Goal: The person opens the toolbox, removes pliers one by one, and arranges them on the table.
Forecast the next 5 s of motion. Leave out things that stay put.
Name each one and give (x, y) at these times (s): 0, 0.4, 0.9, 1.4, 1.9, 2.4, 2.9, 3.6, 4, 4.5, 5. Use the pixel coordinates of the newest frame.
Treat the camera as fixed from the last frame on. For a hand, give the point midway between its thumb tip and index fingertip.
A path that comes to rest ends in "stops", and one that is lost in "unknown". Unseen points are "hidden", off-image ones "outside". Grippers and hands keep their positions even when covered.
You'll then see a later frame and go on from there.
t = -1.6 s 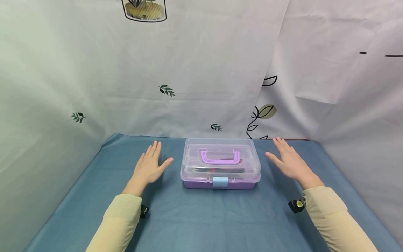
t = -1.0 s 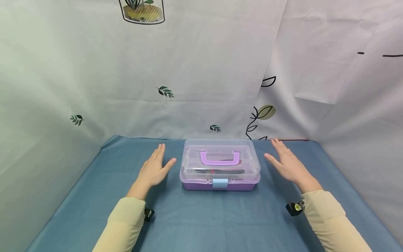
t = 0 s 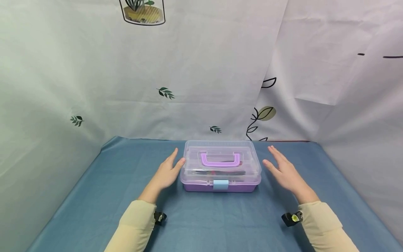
right hand: (266, 155) (261, 155) (258, 154) (255, 154) (247, 160) (234, 179) (229, 187) (227, 190) (223, 190) stops

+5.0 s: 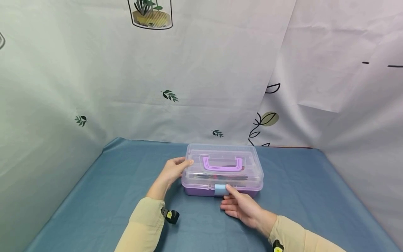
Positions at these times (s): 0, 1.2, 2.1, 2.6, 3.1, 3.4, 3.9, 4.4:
right hand: (223, 195) (226, 195) (226, 202) (226, 206) (225, 206) (224, 205) (224, 204) (229, 199)

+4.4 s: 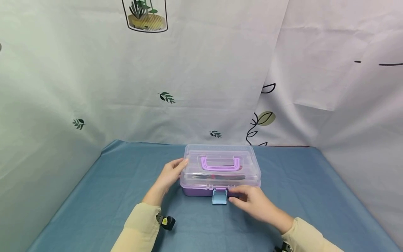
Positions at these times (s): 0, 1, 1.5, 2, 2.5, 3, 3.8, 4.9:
left hand: (182, 160) (185, 173) (185, 175) (186, 176) (186, 175) (185, 172) (183, 167) (182, 159)
right hand: (226, 198) (249, 177) (252, 177) (251, 179) (250, 178) (251, 175) (256, 167) (256, 158)

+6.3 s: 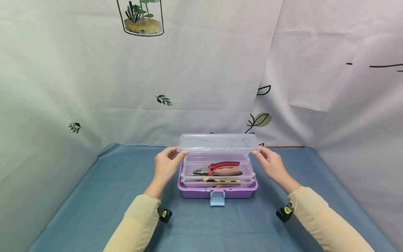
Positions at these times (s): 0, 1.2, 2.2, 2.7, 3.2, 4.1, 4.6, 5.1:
left hand: (180, 151) (179, 146) (177, 140) stops
right hand: (252, 150) (252, 145) (252, 139) (251, 136) (254, 137) (255, 143) stops

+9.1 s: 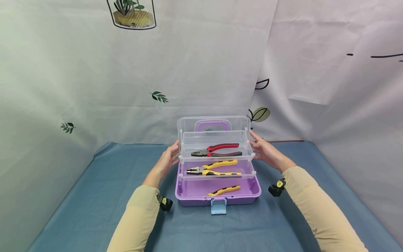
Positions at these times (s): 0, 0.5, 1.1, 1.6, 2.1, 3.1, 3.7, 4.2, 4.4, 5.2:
right hand: (251, 139) (248, 139) (246, 140) (245, 142) (244, 145) (244, 146) (243, 147) (242, 147) (242, 147) (245, 141)

